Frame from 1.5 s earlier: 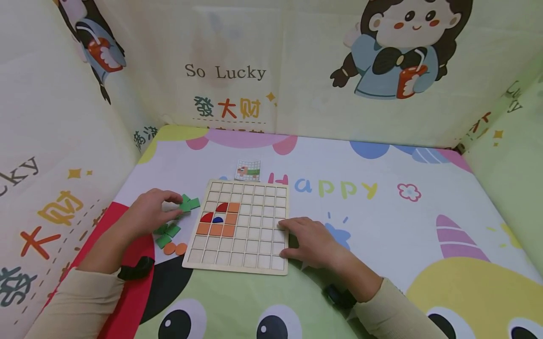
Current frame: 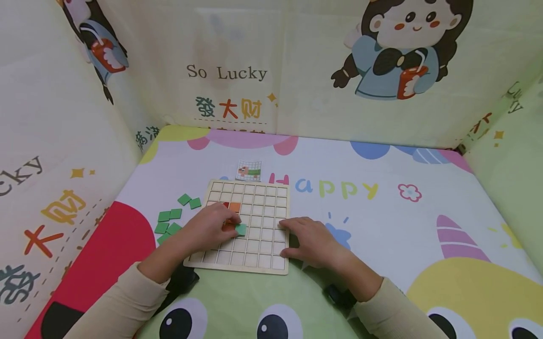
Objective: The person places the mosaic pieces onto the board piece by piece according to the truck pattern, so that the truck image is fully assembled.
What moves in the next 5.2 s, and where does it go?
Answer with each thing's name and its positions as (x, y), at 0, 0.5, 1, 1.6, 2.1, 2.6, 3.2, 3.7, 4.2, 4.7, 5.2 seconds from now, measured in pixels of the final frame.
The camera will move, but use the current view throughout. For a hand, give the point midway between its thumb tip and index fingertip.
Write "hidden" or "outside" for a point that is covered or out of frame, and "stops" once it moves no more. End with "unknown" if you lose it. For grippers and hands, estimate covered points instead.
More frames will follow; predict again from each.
green square tile: (195, 203) (195, 203) (195, 203) (195, 203) (195, 203) (195, 203) (194, 200) (207, 205) (221, 215) (232, 219) (237, 220)
left hand: (238, 233) (240, 235) (241, 233) (212, 217) (192, 206) (193, 206) (192, 202) (204, 206) (218, 217) (231, 221) (238, 221)

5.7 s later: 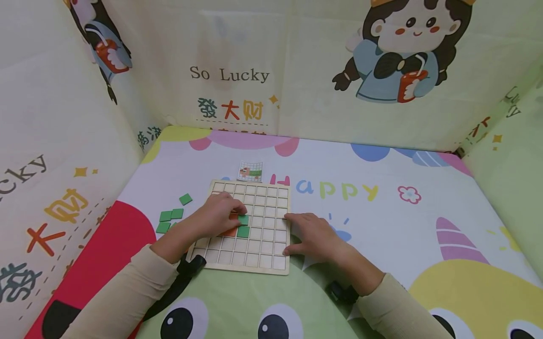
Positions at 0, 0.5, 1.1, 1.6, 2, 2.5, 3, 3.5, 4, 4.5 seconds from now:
green square tile: (185, 200) (185, 200) (185, 200) (185, 200) (185, 200) (185, 200) (185, 200) (189, 198) (189, 198) (202, 197)
left hand: (243, 221) (245, 222) (245, 222) (228, 202) (203, 197) (188, 199) (181, 200) (184, 200) (184, 200) (197, 200)

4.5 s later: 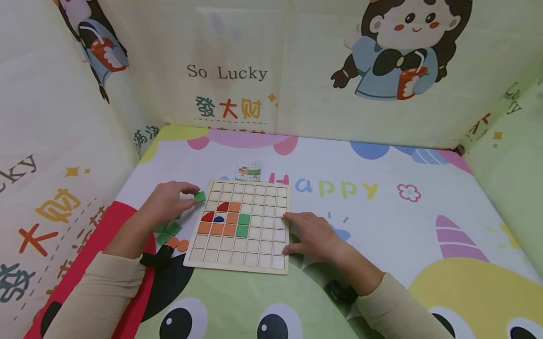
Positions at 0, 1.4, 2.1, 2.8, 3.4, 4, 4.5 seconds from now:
green square tile: (199, 197) (254, 222) stops
left hand: (195, 199) (253, 223) (256, 221) (256, 221) (235, 209) (207, 200) (185, 206)

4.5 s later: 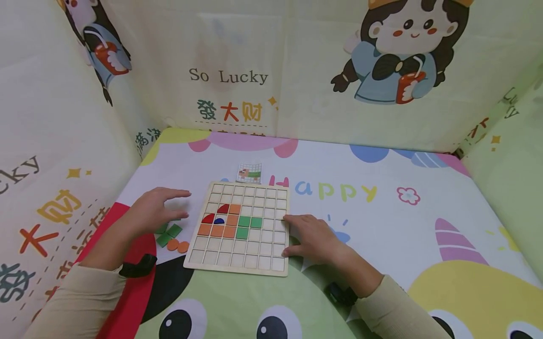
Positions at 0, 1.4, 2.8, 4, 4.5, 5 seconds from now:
green square tile: hidden (176, 215) (219, 209) (255, 219) (264, 221) (267, 222)
left hand: (186, 207) (175, 218) (218, 211) (257, 221) (266, 224) (270, 224)

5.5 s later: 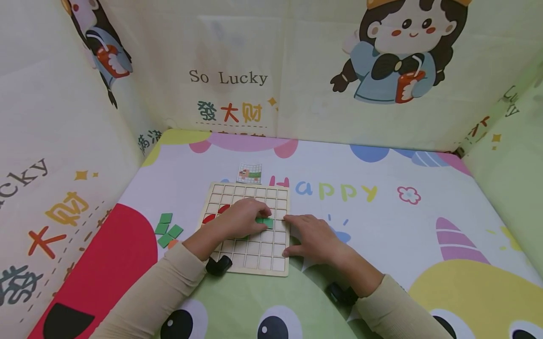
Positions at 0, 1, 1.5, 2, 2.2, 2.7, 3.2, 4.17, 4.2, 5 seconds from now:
green square tile: (166, 218) (166, 218) (166, 218) hidden hidden hidden (166, 217) (169, 214) (169, 214) (186, 211)
left hand: (269, 224) (268, 221) (246, 207) (211, 206) (199, 208) (171, 212) (161, 218) (166, 217) (166, 217) (184, 214)

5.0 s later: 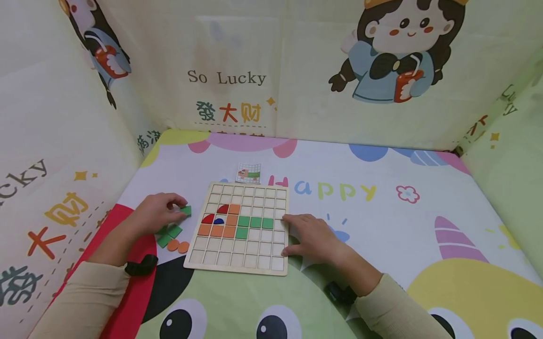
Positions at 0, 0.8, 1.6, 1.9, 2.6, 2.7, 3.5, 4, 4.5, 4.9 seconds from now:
green square tile: (185, 211) (221, 216) (252, 220) (262, 223) (277, 225) stops
left hand: (183, 214) (220, 220) (253, 223) (262, 226) (279, 227) (279, 227) (280, 227) (279, 228) (279, 226) (275, 220)

